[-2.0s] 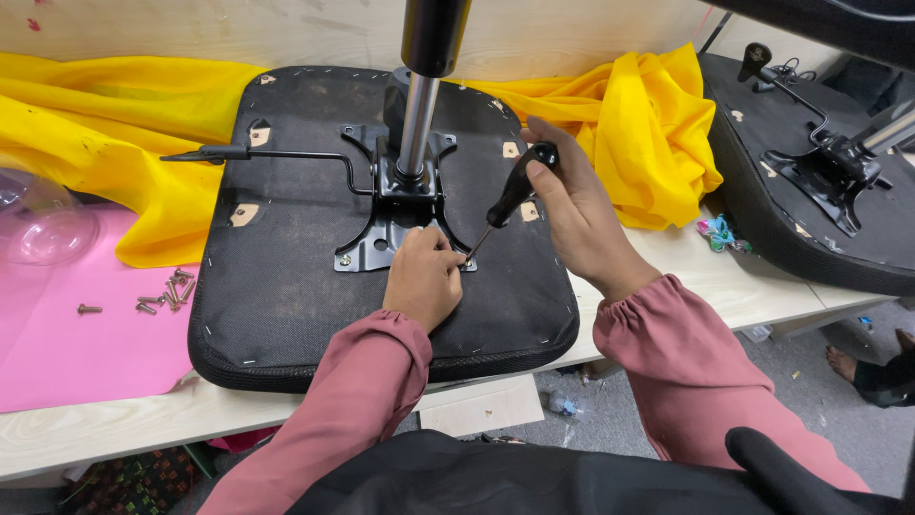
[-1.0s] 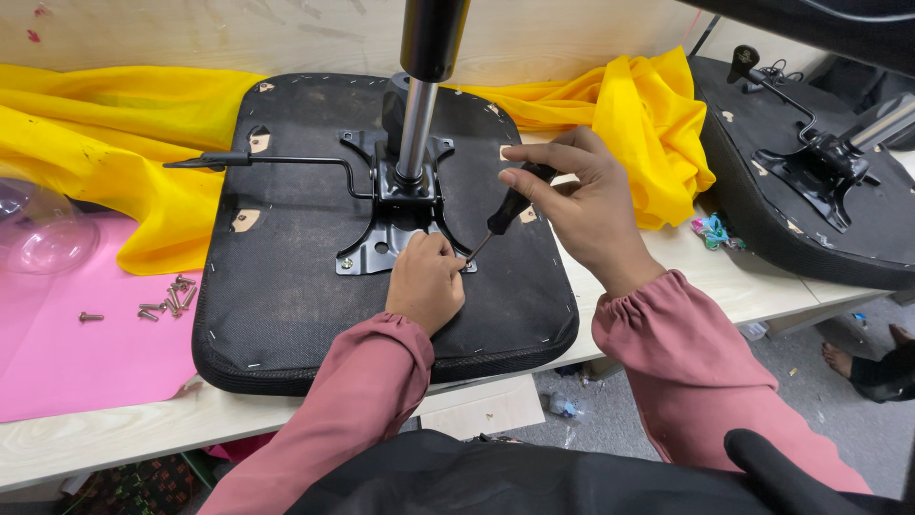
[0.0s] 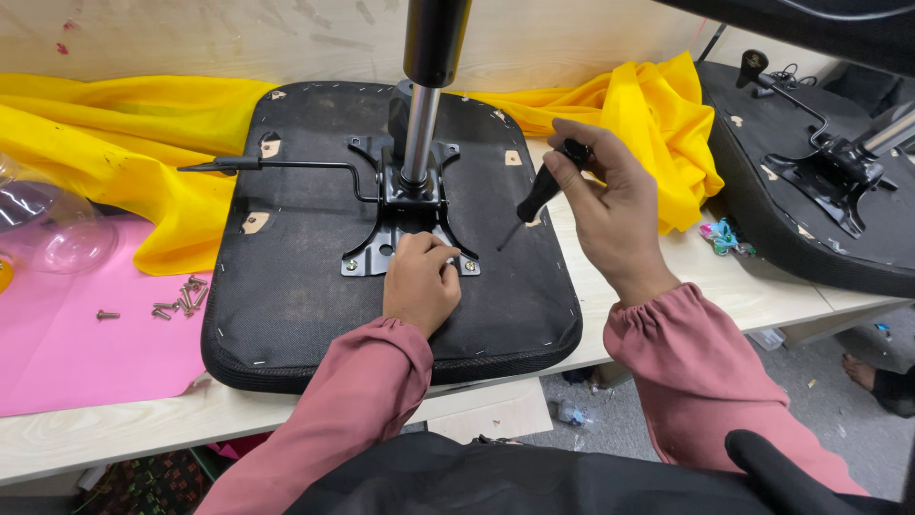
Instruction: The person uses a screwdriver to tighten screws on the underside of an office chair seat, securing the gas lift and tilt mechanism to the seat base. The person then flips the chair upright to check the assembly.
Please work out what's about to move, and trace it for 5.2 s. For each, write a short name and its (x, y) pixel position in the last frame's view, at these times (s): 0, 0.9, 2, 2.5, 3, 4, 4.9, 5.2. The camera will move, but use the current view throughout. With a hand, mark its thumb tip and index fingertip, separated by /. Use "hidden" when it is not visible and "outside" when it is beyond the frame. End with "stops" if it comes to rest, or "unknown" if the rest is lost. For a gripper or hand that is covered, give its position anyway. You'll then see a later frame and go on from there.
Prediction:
black-handled screwdriver: (536, 199) (491, 207) (486, 247) (466, 242) (441, 241) (212, 270) (153, 327) (146, 326)
left hand: (446, 266)/(456, 258) (412, 260)/(415, 246) (315, 226)/(293, 207) (440, 297)/(429, 258) (367, 275)/(340, 264) (208, 270)/(149, 257) (159, 344)/(113, 334) (144, 321)/(92, 344)
right hand: (552, 162)/(559, 131) (488, 232)/(484, 188) (450, 248)/(467, 226) (444, 206)/(441, 177) (496, 200)/(492, 206) (331, 313)/(329, 315) (356, 330)/(351, 330) (405, 305)/(403, 306)

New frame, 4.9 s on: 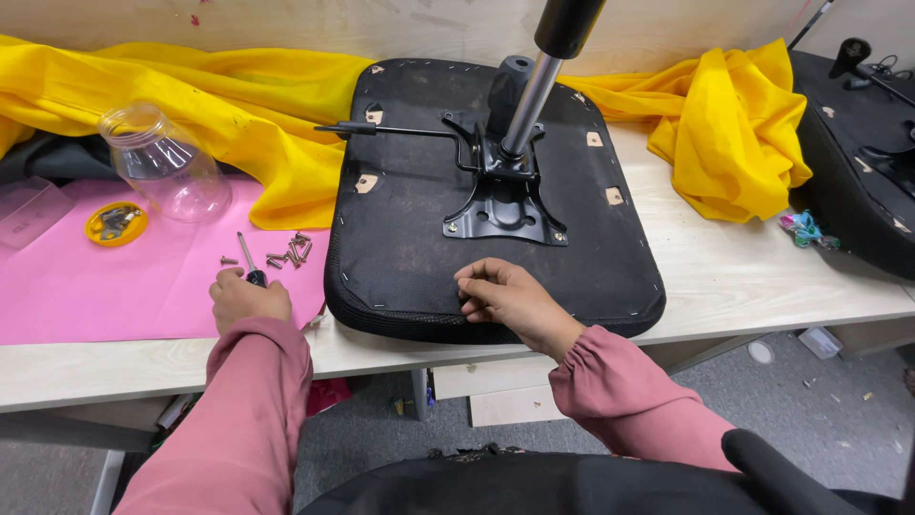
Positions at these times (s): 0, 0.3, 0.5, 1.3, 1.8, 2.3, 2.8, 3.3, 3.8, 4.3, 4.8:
black office chair with gas lift and base: (497, 192) (497, 192) (497, 192) (495, 189) (493, 190) (495, 189) (534, 213) (550, 220) (554, 220) (554, 220) (545, 227)
left hand: (275, 288)/(238, 277) (265, 267)/(222, 284) (245, 257)/(200, 269) (369, 209)/(341, 239) (369, 210)/(330, 242) (364, 219)/(339, 255) (457, 280)/(428, 320) (516, 308)/(492, 347) (459, 290)/(445, 304) (381, 177)/(384, 196) (379, 170)/(378, 189)
right hand: (464, 280)/(456, 281) (506, 262)/(501, 265) (553, 256)/(549, 257) (487, 349)/(471, 268) (513, 124)/(597, 51) (532, 36)/outside (553, 53)/outside (571, 73)/(626, 23) (578, 73)/(620, 40) (589, 87)/(628, 54) (587, 92)/(615, 61)

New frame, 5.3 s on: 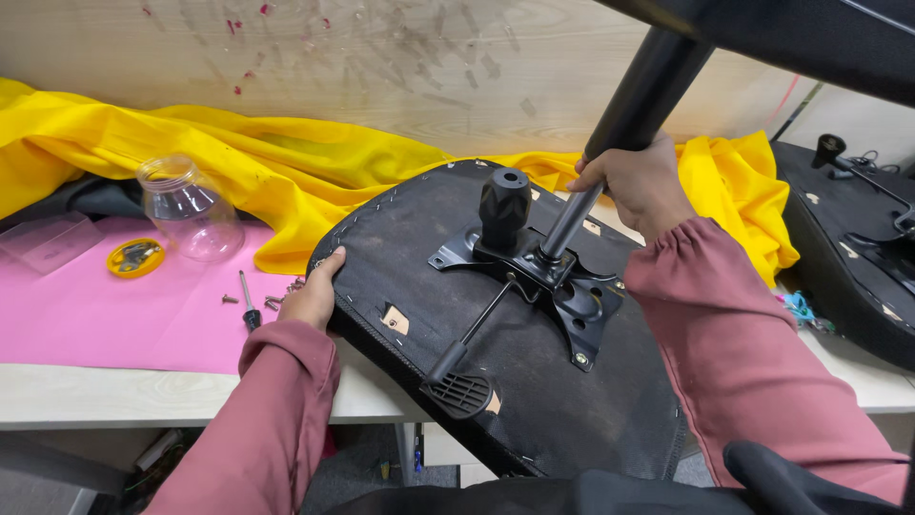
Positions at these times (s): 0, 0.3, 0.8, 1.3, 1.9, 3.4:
black office chair with gas lift and base: (526, 295) (523, 296) (506, 291) (502, 286) (517, 289) (521, 294)
left hand: (340, 252)/(316, 290) (327, 271)/(297, 327) (302, 290)/(297, 320) (278, 304)/(284, 308) (306, 353)/(317, 363) (371, 327)/(363, 367)
right hand: (578, 179)/(590, 153) (569, 175)/(577, 147) (551, 171)/(553, 144) (546, 159)/(546, 131) (550, 147)/(543, 108) (575, 114)/(592, 100)

